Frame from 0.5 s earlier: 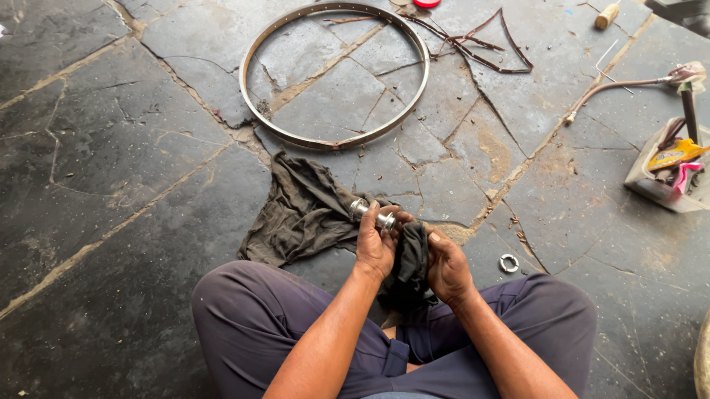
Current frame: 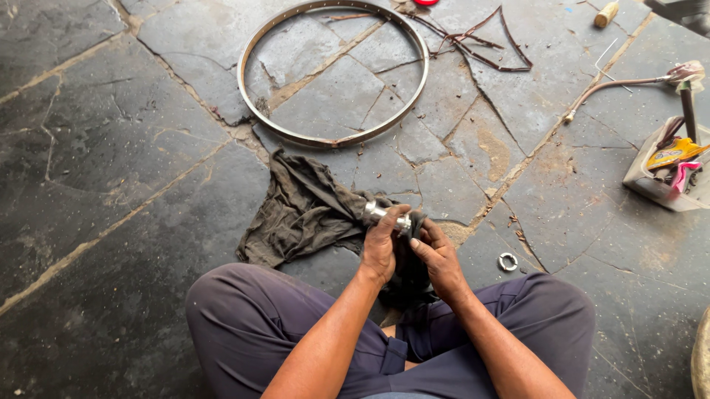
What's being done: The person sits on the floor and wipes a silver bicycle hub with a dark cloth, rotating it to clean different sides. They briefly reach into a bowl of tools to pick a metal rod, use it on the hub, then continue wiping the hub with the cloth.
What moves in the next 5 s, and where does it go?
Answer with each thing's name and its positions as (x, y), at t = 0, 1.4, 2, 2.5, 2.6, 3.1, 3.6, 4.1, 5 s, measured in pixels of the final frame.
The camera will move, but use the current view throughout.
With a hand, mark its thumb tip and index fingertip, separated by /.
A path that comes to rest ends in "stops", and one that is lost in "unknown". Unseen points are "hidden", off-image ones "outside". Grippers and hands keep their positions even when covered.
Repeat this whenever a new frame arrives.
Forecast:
silver bicycle hub: (387, 216) (373, 212) (397, 219) (391, 221) (382, 222) (348, 215) (359, 218) (370, 221) (396, 234)
dark cloth: (406, 260) (395, 275) (395, 284) (396, 282) (393, 280) (377, 274) hidden hidden (402, 278)
metal rod tool with dark green handle: hidden hidden (445, 270) (447, 280) (445, 278) (434, 268) (425, 259) hidden hidden
left hand: (395, 210)/(407, 208) (364, 200)/(392, 211) (391, 210)/(417, 222) (381, 216)/(411, 229) (381, 227)/(400, 228) (356, 225)/(371, 201) (375, 195)/(387, 194) (370, 190)/(387, 197) (390, 208)/(396, 207)
right hand: (414, 243)/(413, 218) (386, 275)/(392, 252) (381, 291)/(391, 269) (397, 273)/(394, 266) (420, 244)/(403, 253) (424, 216)/(395, 214) (395, 223)/(376, 224) (440, 211)/(404, 220) (445, 230)/(417, 232)

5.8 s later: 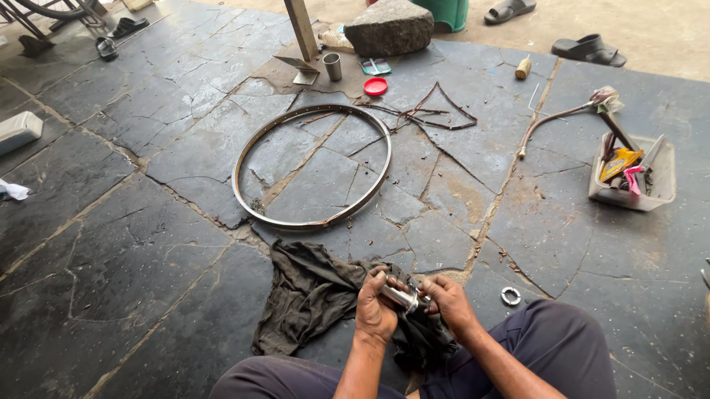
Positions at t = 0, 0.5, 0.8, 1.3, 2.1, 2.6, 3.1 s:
silver bicycle hub: (398, 296) (396, 290) (397, 292) (392, 292) (379, 287) stops
left hand: (382, 274)/(382, 268) (375, 273)/(377, 265) (376, 272)/(379, 264) (372, 274)/(377, 264) (354, 267)/(364, 264) stops
right hand: (425, 278)/(418, 286) (422, 295)/(422, 292) (425, 285)/(420, 284) (441, 262)/(413, 278) (425, 288)/(433, 289) (417, 326)/(417, 317) (448, 265)/(441, 274)

